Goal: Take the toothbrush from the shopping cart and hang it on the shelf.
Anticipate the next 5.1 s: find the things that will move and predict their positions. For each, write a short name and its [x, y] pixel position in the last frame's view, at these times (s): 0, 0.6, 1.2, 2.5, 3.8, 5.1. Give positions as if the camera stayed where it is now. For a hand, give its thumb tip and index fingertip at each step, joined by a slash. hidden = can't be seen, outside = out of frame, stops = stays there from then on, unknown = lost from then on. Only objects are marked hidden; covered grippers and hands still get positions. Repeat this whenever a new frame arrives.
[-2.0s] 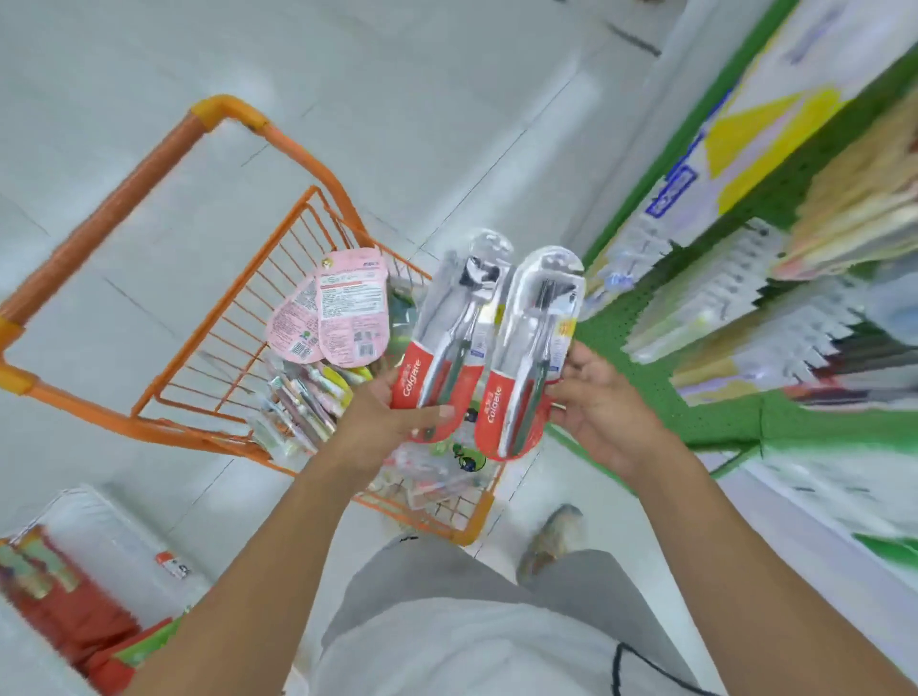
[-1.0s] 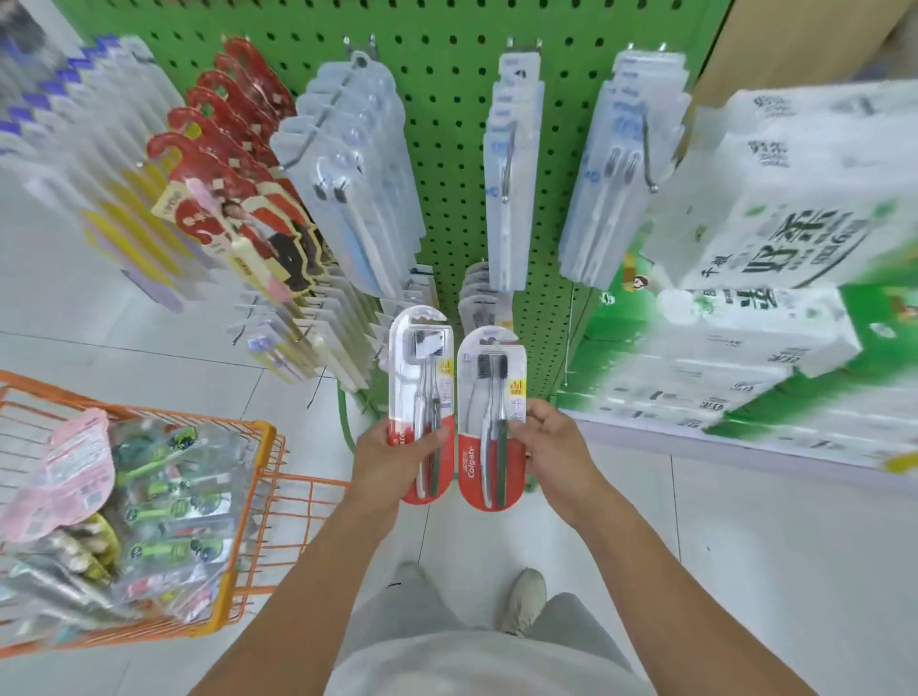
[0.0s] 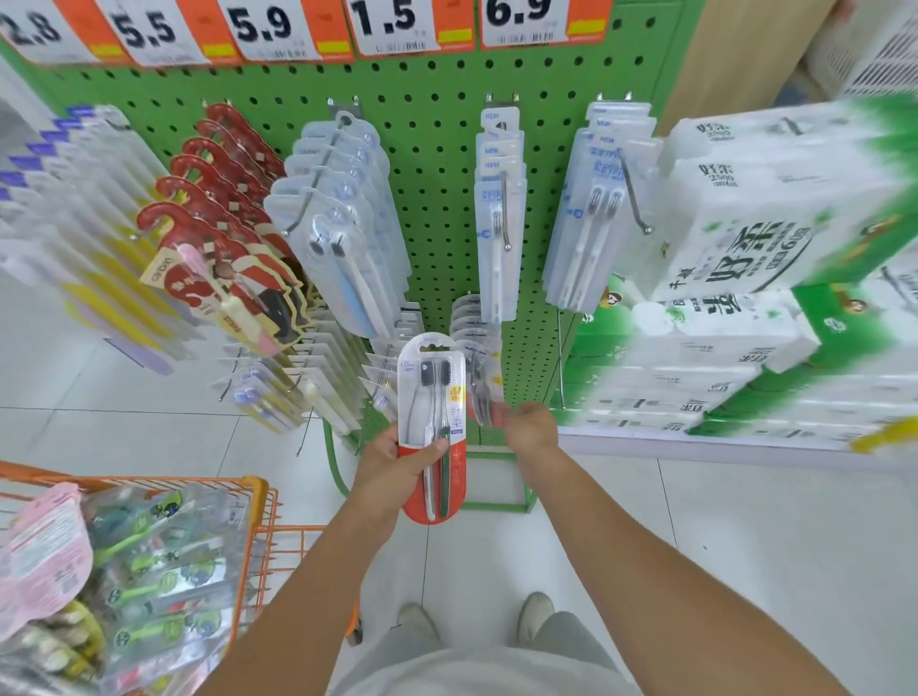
red Colgate twin toothbrush pack: [485, 385] [473, 354] [473, 354] hidden hidden hidden
red Colgate twin toothbrush pack: [432, 428] [466, 454] [478, 445] hidden hidden hidden
pink and yellow children's toothbrush set: [43, 552] [43, 552] [43, 552] [43, 552] [82, 571] [99, 617]
pink and yellow children's toothbrush set: outside outside outside outside outside [62, 663]
left hand: [448, 442]/[440, 421] [461, 427]/[453, 411] [459, 425]/[455, 418] outside outside [106, 672]/[90, 672]
right hand: [498, 403]/[502, 408] [490, 430]/[484, 428] [501, 425]/[498, 428] [227, 606]/[237, 595] [123, 595]/[119, 591] [136, 623]/[147, 616]

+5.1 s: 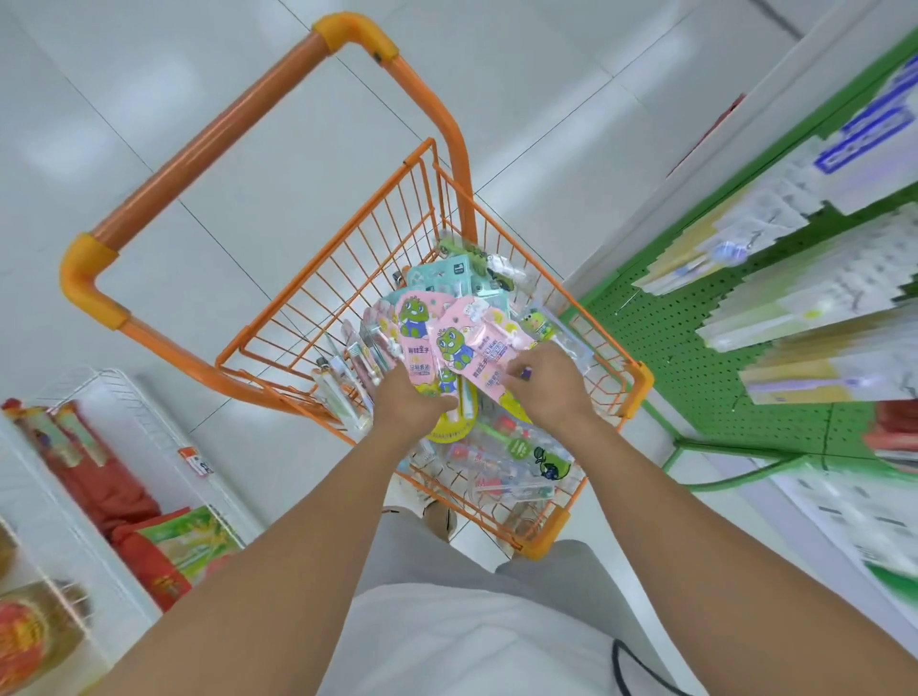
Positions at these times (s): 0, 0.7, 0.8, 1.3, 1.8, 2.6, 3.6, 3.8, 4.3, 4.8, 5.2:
pink and yellow children's toothbrush set: [488, 352] [506, 369] [532, 375] outside outside outside outside stops
pink and yellow children's toothbrush set: [430, 359] [427, 377] [444, 376] outside outside outside outside outside outside outside outside
left hand: [457, 396]/[434, 379] [448, 413]/[439, 380] [460, 420]/[452, 384] outside outside outside outside outside outside outside outside
right hand: [501, 379]/[508, 379] [503, 398]/[542, 376] [524, 409]/[558, 390] outside outside outside outside outside outside outside outside

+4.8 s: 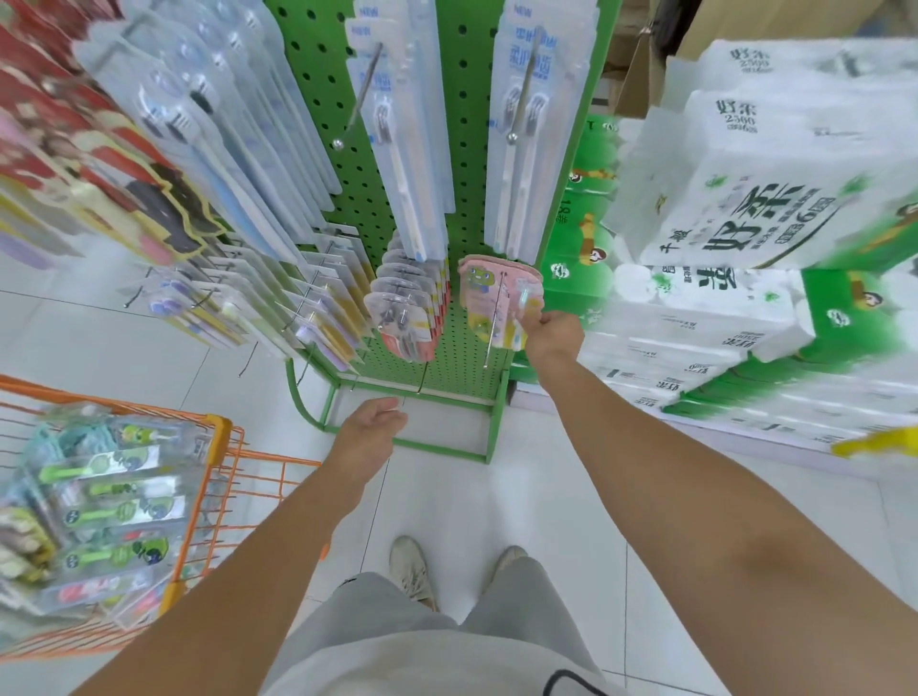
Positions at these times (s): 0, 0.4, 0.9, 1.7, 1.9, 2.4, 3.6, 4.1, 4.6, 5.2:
slim pale green pack with blue-headed toothbrush: hidden hidden hidden hidden hidden hidden outside [187, 521] [140, 513] [180, 379]
slim pale green pack with green-headed toothbrush: hidden hidden hidden hidden hidden [27, 614] [120, 509] [216, 544] [161, 529] [107, 498]
left hand: [402, 416]/[401, 402] [376, 437]/[375, 424] [158, 512]/[152, 502] outside outside outside outside/[18, 429] [155, 476]/[164, 464] [125, 464]/[140, 451] [49, 411]/[38, 424]
right hand: [525, 312]/[537, 334] [518, 313]/[531, 342] [242, 528]/[243, 534] outside outside outside [132, 577]/[2, 554] [189, 549]/[203, 527] [179, 468]/[171, 458] [210, 340]/[194, 362]

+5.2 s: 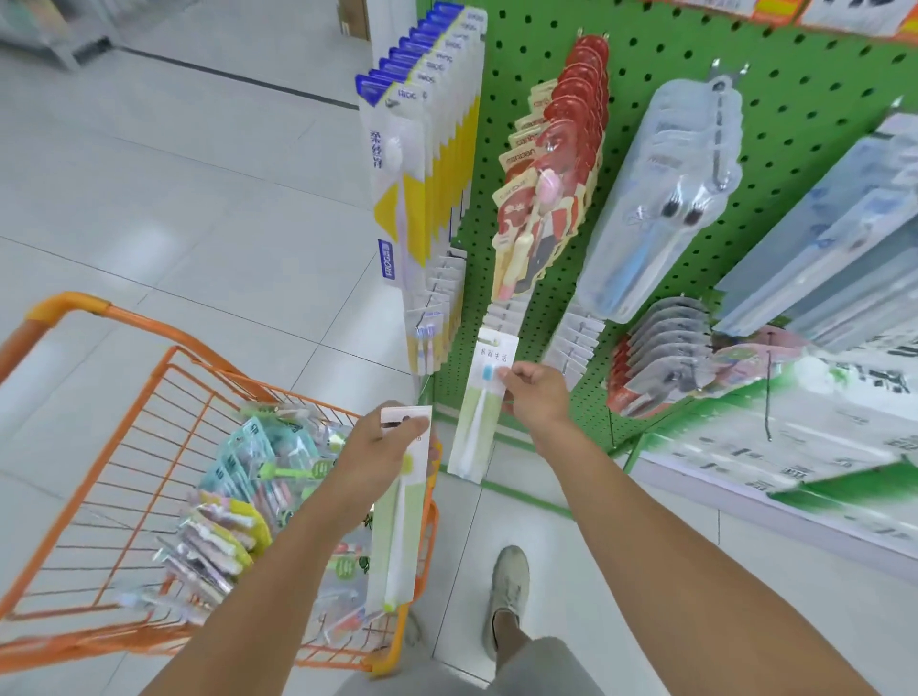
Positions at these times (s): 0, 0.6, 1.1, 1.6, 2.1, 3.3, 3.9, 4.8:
slim pale green pack with blue-headed toothbrush: [482, 405] [481, 367] [501, 337] hidden hidden hidden hidden hidden
slim pale green pack with green-headed toothbrush: [399, 508] [450, 443] [478, 399] [490, 389] [470, 376] stops
pink and yellow children's toothbrush set: [237, 519] [237, 519] [237, 519] [237, 519] [237, 519] [222, 511] [165, 518] [290, 462]
pink and yellow children's toothbrush set: [219, 538] [219, 538] [219, 538] [219, 538] [219, 538] [220, 535] [168, 529] [240, 485]
left hand: [424, 420]/[420, 431] [472, 385]/[462, 398] [484, 371]/[463, 353] [452, 405]/[440, 398] [435, 429]/[426, 426] [186, 577]/[175, 579] [161, 526]/[190, 529] [211, 529]/[207, 497]
right hand: [501, 371]/[503, 391] [503, 355]/[504, 374] [500, 369]/[505, 382] [502, 350]/[506, 360] [474, 442]/[479, 446] [259, 542]/[249, 556] [199, 517]/[187, 527] [343, 522]/[355, 505]

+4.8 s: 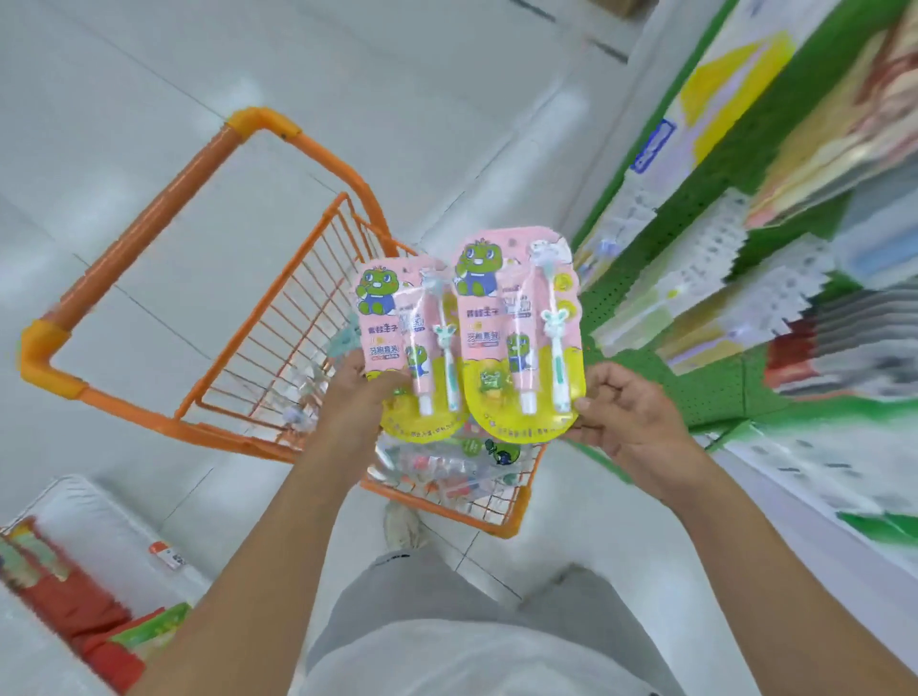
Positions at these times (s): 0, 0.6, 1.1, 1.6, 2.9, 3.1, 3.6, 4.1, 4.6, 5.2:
pink and yellow children's toothbrush set: [519, 334] outside outside outside outside outside outside outside outside hidden
pink and yellow children's toothbrush set: [410, 349] outside outside [901, 464] outside outside outside outside outside outside
left hand: [414, 377]/[402, 348] outside outside/[890, 484] [879, 473]/[871, 451] [903, 487]/[909, 475] [884, 475]/[881, 469] [917, 465]/[904, 445] [892, 463]/[880, 445] [886, 468]/[879, 452] [591, 421]/[590, 416]
right hand: [571, 406]/[575, 394] outside outside outside outside outside outside outside outside [682, 482]/[678, 481]

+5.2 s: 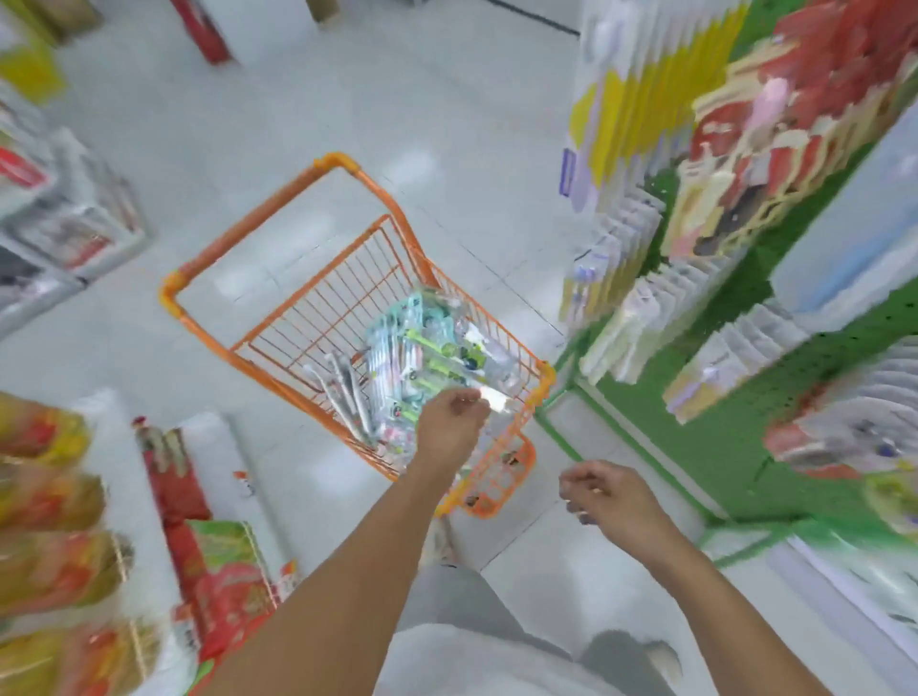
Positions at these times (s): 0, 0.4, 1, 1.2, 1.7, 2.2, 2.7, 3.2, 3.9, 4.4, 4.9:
pink and yellow children's toothbrush set: [349, 395] [349, 395] [347, 382] [353, 367] [392, 354] [320, 350] [464, 386] [765, 615] [873, 596] [879, 579] outside
teal five-toothbrush multipack: hidden hidden [355, 417] [363, 403] [405, 388] [380, 382] [439, 397] [694, 578] [706, 551] [723, 551] [706, 548]
left hand: [485, 407]/[482, 401] [299, 395]/[302, 388] [303, 394]/[306, 379] [318, 373]/[318, 368] [375, 367]/[366, 365] [301, 345]/[320, 345] [446, 411]/[434, 363] [708, 563]/[688, 568] [685, 521]/[688, 528] [706, 519]/[707, 528] [689, 518]/[689, 527]
right hand: [566, 489]/[564, 488] [344, 393]/[366, 393] [351, 388]/[351, 377] [365, 382]/[373, 380] [399, 374]/[406, 367] [383, 369]/[387, 367] [442, 376]/[463, 368] [835, 650]/[827, 666] outside outside outside

